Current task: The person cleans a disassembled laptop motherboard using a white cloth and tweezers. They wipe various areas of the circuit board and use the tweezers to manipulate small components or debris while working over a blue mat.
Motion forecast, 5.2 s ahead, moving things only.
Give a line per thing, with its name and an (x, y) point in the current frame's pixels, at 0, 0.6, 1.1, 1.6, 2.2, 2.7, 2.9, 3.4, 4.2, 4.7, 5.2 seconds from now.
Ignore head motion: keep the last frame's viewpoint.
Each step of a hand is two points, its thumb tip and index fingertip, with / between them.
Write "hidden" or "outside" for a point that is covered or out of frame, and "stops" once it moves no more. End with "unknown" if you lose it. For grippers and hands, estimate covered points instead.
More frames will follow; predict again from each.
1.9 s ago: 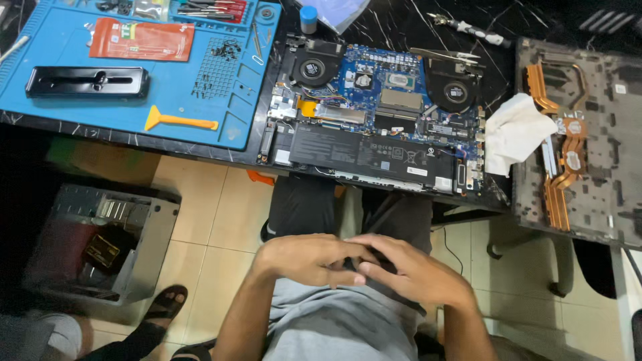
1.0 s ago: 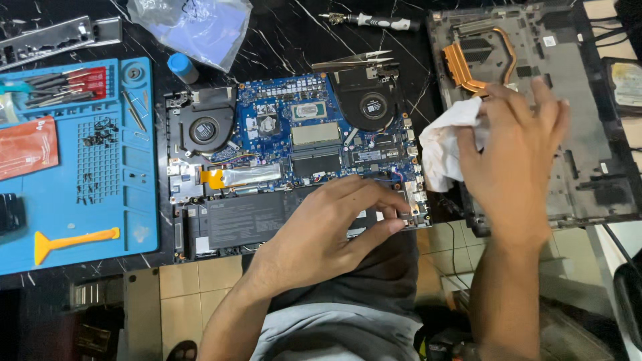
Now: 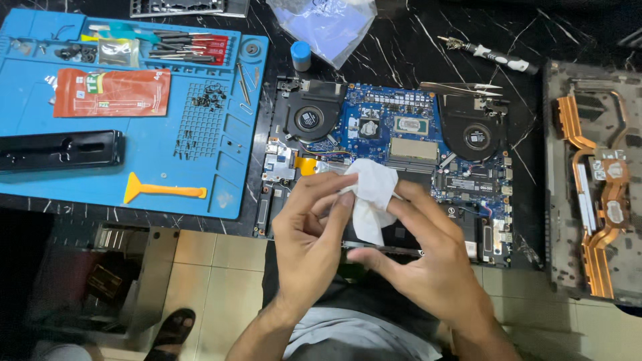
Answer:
white cloth tissue: (371, 196) (407, 223) (402, 227) (435, 113) (420, 78) (408, 81) (397, 91) (394, 106) (397, 110) (399, 103) (412, 101)
left hand: (347, 196)/(355, 178) (360, 213)/(376, 209) (354, 209)/(380, 210) (409, 94)/(407, 98) (354, 82)/(357, 68) (329, 89)/(345, 75) (337, 88)/(344, 75) (340, 91)/(345, 76) (342, 94)/(347, 79) (345, 96)/(349, 81) (347, 101)/(352, 86)
right hand: (350, 257)/(368, 190) (411, 232)/(406, 225) (382, 237)/(390, 207) (402, 119)/(412, 96) (394, 85)/(391, 59) (379, 84)/(377, 73) (383, 90)/(368, 81) (401, 106)/(371, 92) (406, 117)/(377, 94) (394, 97)/(376, 89) (403, 96)/(387, 91)

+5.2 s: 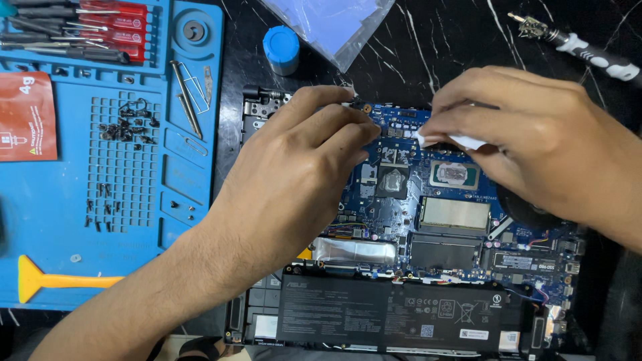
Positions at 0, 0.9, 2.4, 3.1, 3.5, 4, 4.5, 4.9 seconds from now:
white cloth tissue: (461, 142) (441, 142) (461, 144) (343, 283) (523, 350) (424, 269) (429, 260) (404, 207)
metal tweezers: (558, 112) (558, 112) (558, 112) (558, 112) (558, 112) (514, 102) (541, 51) outside
left hand: (363, 150)/(373, 127) (362, 152)/(375, 126) (411, 188)/(404, 112) (267, 271)/(276, 262) (476, 328)/(494, 314) (361, 264)/(393, 244) (372, 253)/(399, 232) (350, 197)/(367, 184)
right hand: (450, 133)/(427, 130) (449, 145)/(415, 126) (421, 136)/(436, 105) outside outside (541, 108)/(537, 85) (565, 58)/(567, 54) (612, 201)/(628, 185)

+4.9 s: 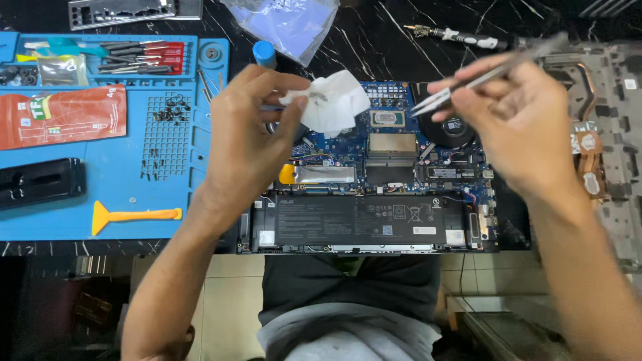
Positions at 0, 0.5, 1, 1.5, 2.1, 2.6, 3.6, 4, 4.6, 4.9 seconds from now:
white cloth tissue: (332, 102) (338, 115) (314, 76) (316, 80) (313, 83) (313, 87) stops
metal tweezers: (487, 76) (464, 108) (403, 83) (405, 111) (386, 100) (385, 102) (387, 100) (387, 97) (389, 94) (402, 87)
left hand: (301, 100)/(309, 89) (309, 115)/(305, 108) (285, 76)/(279, 73) (288, 83)/(285, 73) (283, 86)/(282, 75) (285, 87)/(282, 76) (286, 89)/(283, 79) stops
right hand: (454, 91)/(459, 80) (434, 118)/(444, 109) (380, 100)/(378, 80) (380, 118)/(382, 98) (377, 100)/(367, 85) (374, 102)/(363, 87) (377, 98)/(364, 86) (378, 102)/(365, 91) (379, 98)/(366, 89) (388, 94)/(377, 81)

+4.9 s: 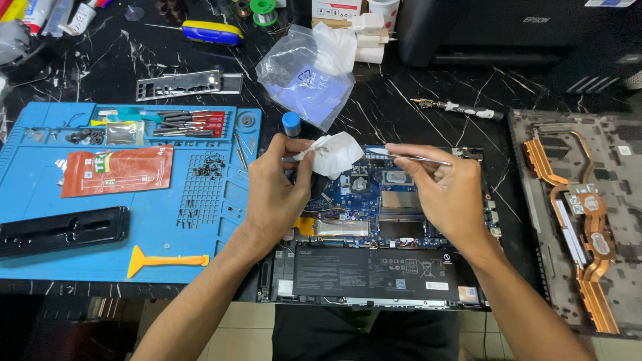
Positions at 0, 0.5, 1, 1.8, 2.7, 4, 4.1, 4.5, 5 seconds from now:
white cloth tissue: (334, 154) (337, 155) (339, 155) (353, 190) (317, 142) (321, 145) stops
metal tweezers: (409, 156) (419, 144) (419, 160) (395, 198) (400, 160) stops
left hand: (310, 156)/(308, 149) (309, 155)/(307, 147) (312, 159)/(315, 143) (343, 190)/(345, 168) (306, 146)/(299, 134) (312, 149)/(303, 137) stops
right hand: (398, 160)/(388, 149) (403, 143)/(396, 136) (400, 162)/(395, 148) (372, 200)/(363, 192) (391, 158)/(384, 149) (388, 159)/(380, 151) (387, 159)/(380, 150) stops

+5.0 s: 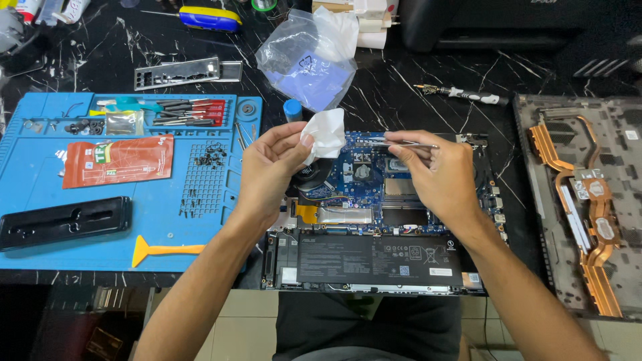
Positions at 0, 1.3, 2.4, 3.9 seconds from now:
white cloth tissue: (324, 133) (326, 135) (344, 149) (324, 132)
metal tweezers: (403, 143) (401, 145) (388, 164) (416, 141)
left hand: (315, 138)/(306, 126) (317, 139)/(308, 127) (333, 152)/(332, 135) (316, 138)/(309, 126)
right hand: (393, 142)/(386, 132) (391, 143)/(383, 135) (362, 159)/(356, 144) (402, 137)/(399, 128)

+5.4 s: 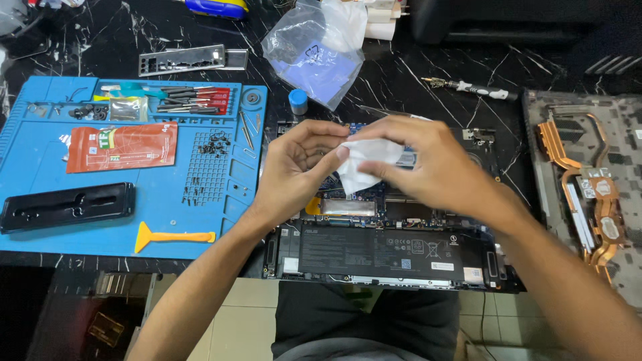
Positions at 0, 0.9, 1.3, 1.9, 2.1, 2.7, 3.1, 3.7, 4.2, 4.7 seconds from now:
white cloth tissue: (365, 163) (348, 154) (282, 156) (200, 165) (212, 166) (378, 145) (431, 121) (418, 130) (414, 115) (405, 131)
left hand: (347, 152)/(347, 134) (334, 144)/(341, 137) (262, 136)/(285, 137) (187, 154)/(205, 154) (197, 156)/(217, 152) (366, 128)/(364, 121) (399, 126)/(403, 112) (392, 117)/(380, 106) (380, 119)/(373, 114) (392, 127)/(392, 114)
right hand: (358, 171)/(351, 144) (366, 91)/(368, 93) (275, 119)/(273, 120) (237, 158)/(243, 154) (231, 142)/(237, 146) (367, 139)/(367, 117) (428, 109)/(432, 93) (418, 120)/(426, 112) (434, 94)/(454, 100) (389, 118)/(396, 111)

